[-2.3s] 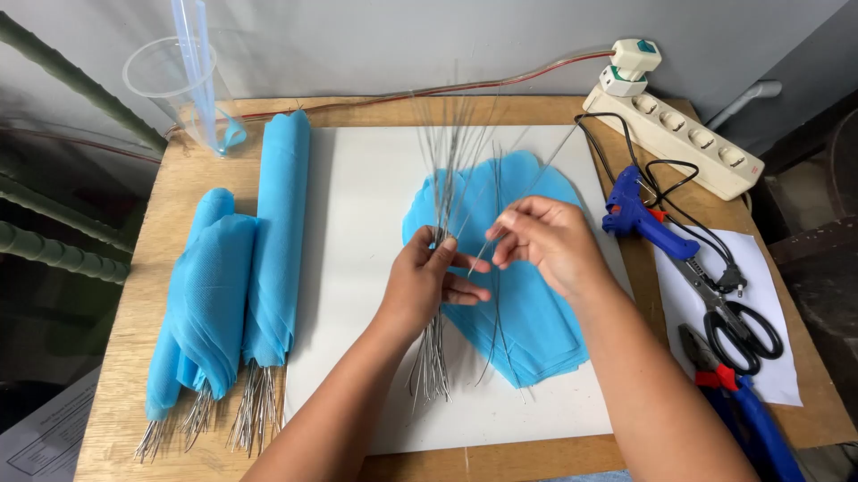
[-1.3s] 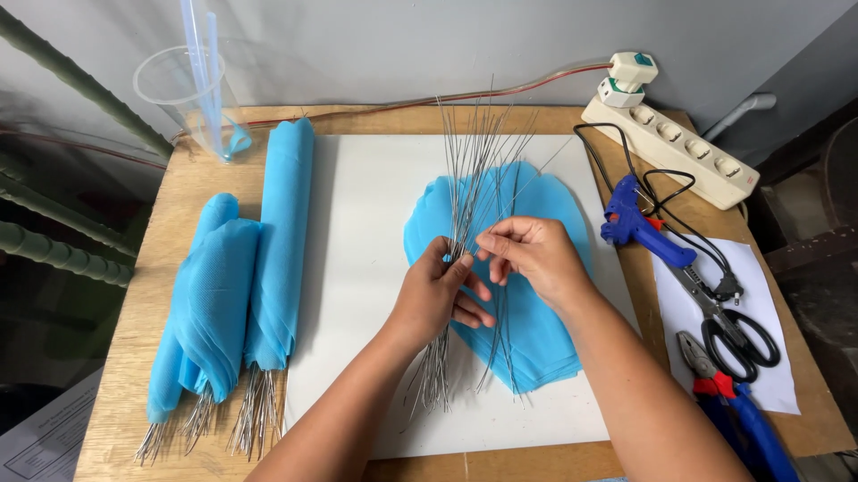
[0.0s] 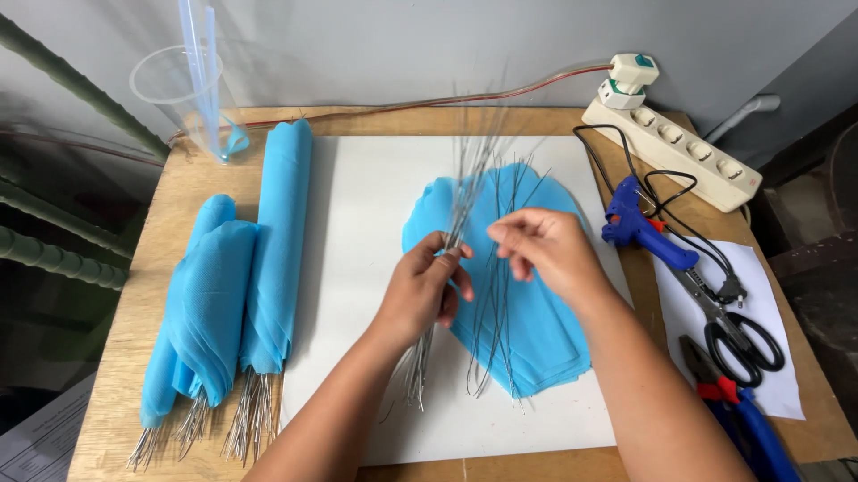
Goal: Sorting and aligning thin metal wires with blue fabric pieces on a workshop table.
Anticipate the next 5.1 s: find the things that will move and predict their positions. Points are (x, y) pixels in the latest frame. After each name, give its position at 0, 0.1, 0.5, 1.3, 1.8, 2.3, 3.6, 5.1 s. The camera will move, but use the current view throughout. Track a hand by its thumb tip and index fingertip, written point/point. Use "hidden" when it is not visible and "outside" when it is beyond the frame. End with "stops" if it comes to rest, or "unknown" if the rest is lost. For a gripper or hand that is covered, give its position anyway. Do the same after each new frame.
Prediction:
bundle of thin metal wires: (445, 257) (460, 258) (461, 260) (425, 253) (433, 254) (467, 265) (468, 261) (455, 268)
left hand: (455, 249)/(470, 254) (468, 259)/(482, 265) (469, 264)/(481, 270) (435, 242)/(441, 249) (450, 244)/(457, 251) (481, 268)/(486, 276) (478, 263)/(488, 273) (472, 255)/(475, 271)
right hand: (493, 230)/(492, 232) (482, 237)/(481, 237) (481, 243)/(481, 250) (513, 229)/(511, 238) (506, 233)/(510, 219) (481, 253)/(482, 256) (487, 242)/(490, 252) (506, 233)/(501, 236)

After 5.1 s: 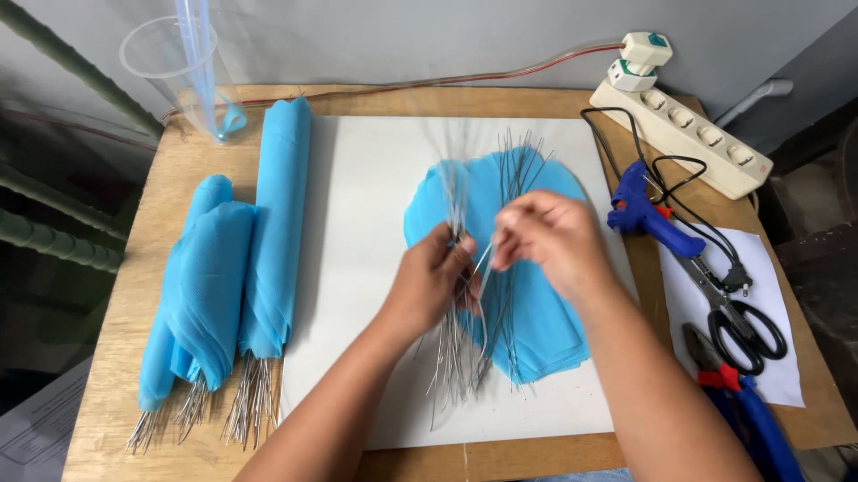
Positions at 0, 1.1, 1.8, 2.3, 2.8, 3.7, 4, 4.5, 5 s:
bundle of thin metal wires: (456, 252) (472, 244) (453, 246) (464, 244) (435, 231) (462, 244) (471, 243) (396, 214) (403, 232)
left hand: (473, 238)/(476, 255) (480, 245)/(490, 265) (462, 233)/(480, 251) (472, 245)/(490, 264) (443, 223)/(464, 242) (472, 243)/(487, 257) (480, 245)/(494, 263) (406, 205)/(420, 222) (415, 208)/(431, 217)
right hand: (508, 216)/(503, 219) (495, 225)/(493, 239) (521, 212)/(526, 217) (501, 224)/(496, 237) (529, 226)/(523, 236) (495, 228)/(494, 236) (492, 231)/(492, 236) (511, 226)/(512, 234) (539, 223)/(542, 219)

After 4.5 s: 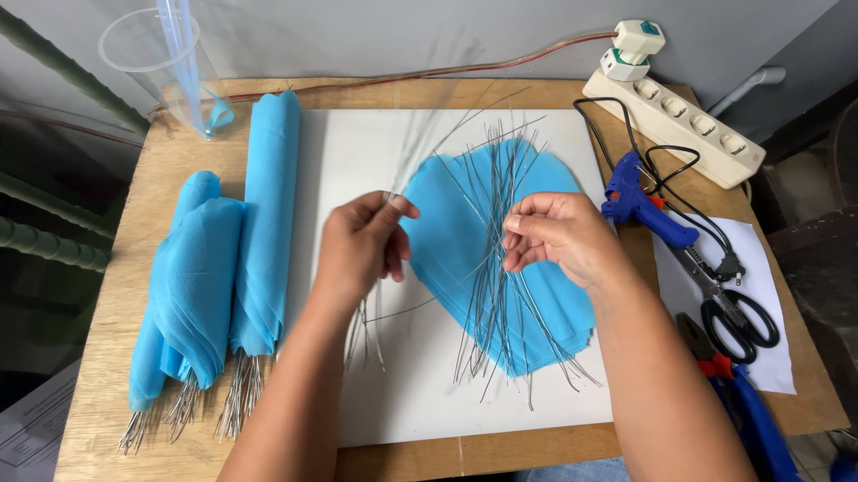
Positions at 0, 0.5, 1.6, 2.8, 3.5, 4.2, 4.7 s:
bundle of thin metal wires: (389, 209) (397, 227) (423, 226) (386, 206) (456, 237) (419, 225) (442, 238)
left hand: (399, 199)/(414, 216) (408, 202)/(424, 212) (433, 213)/(456, 226) (393, 193)/(416, 206) (471, 237)/(480, 244) (434, 217)/(444, 225) (462, 233)/(475, 239)
right hand: (506, 220)/(507, 227) (534, 217)/(537, 212) (503, 221)/(505, 218) (502, 230)/(519, 238) (488, 221)/(489, 226) (499, 225)/(498, 222) (502, 207)/(507, 211)

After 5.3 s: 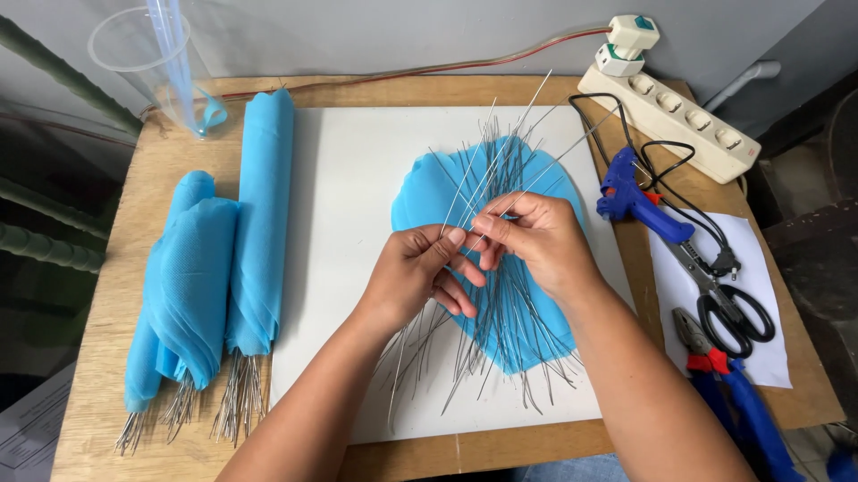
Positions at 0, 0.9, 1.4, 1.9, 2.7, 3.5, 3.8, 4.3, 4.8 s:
bundle of thin metal wires: (459, 238) (473, 241) (495, 276) (485, 263) (486, 275) (505, 251) (560, 269) (820, 127) (615, 134)
left hand: (463, 232)/(480, 251) (475, 244)/(491, 267) (457, 226)/(477, 246) (428, 224)/(440, 217) (429, 234)/(434, 222) (432, 230)/(436, 217) (432, 233)/(436, 218) (428, 235)/(435, 221) (426, 230)/(436, 219)
right hand: (478, 218)/(478, 223) (475, 216)/(474, 203) (552, 158)/(553, 190) (448, 260)/(511, 256) (468, 265)/(493, 259) (477, 238)/(506, 253) (544, 229)/(554, 221) (725, 51)/(719, 205) (521, 150)/(547, 232)

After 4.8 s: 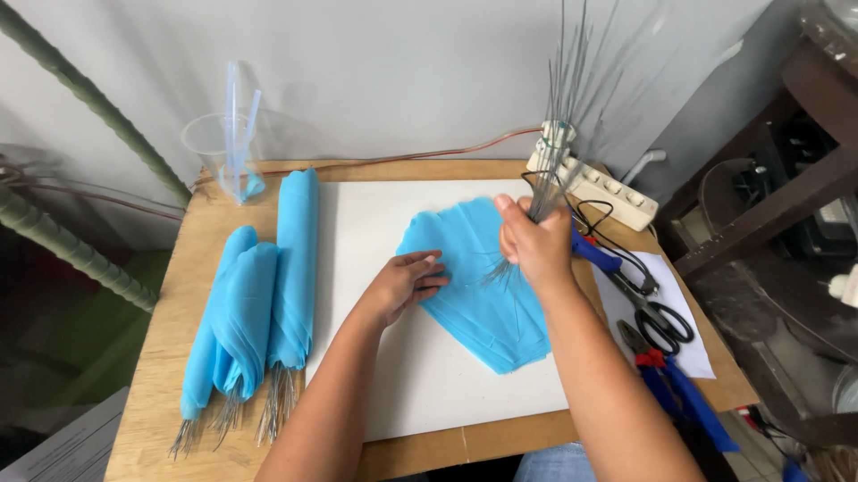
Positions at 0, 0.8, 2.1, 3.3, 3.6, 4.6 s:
bundle of thin metal wires: (550, 177) (612, 209) (513, 168) (456, 357) outside outside
left hand: (433, 258)/(438, 254) (437, 258)/(443, 256) (455, 254)/(449, 233) (490, 332)/(471, 366) (478, 429)/(471, 480) (483, 415)/(456, 466)
right hand: (499, 192)/(519, 242) (534, 211)/(527, 254) (481, 216)/(501, 248) (464, 453)/(455, 474) unknown

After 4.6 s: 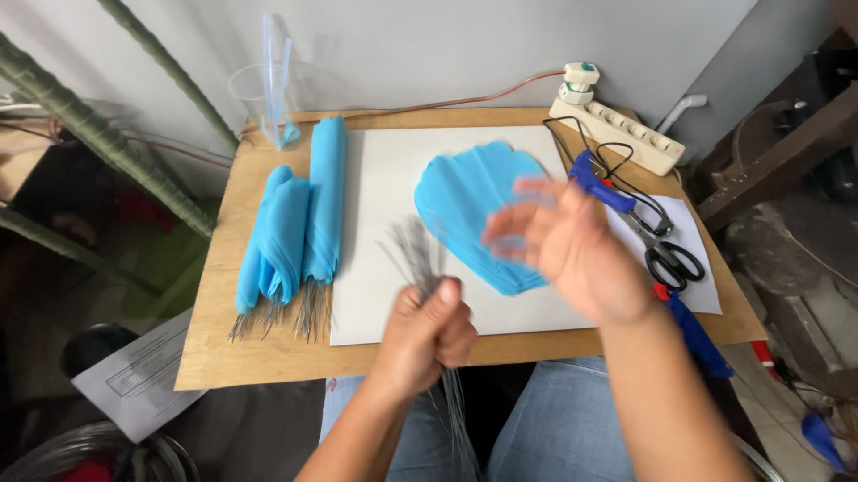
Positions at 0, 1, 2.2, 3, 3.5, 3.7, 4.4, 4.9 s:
bundle of thin metal wires: (440, 341) (387, 384) (478, 335) (440, 254) (484, 185) (463, 183) (477, 203) (472, 198)
left hand: (455, 282)/(435, 326) (324, 305)/(347, 364) (478, 340)/(489, 374) (424, 195)/(438, 217) (484, 179)/(491, 174) (473, 185)/(478, 193) (487, 208)/(491, 210) (481, 206)/(485, 207)
right hand: (574, 218)/(509, 214) (458, 452)/outside (497, 432)/(493, 464) (481, 332)/(490, 359) (497, 240)/(505, 269) (476, 229)/(472, 254) (485, 200)/(483, 204) (485, 203)/(485, 204)

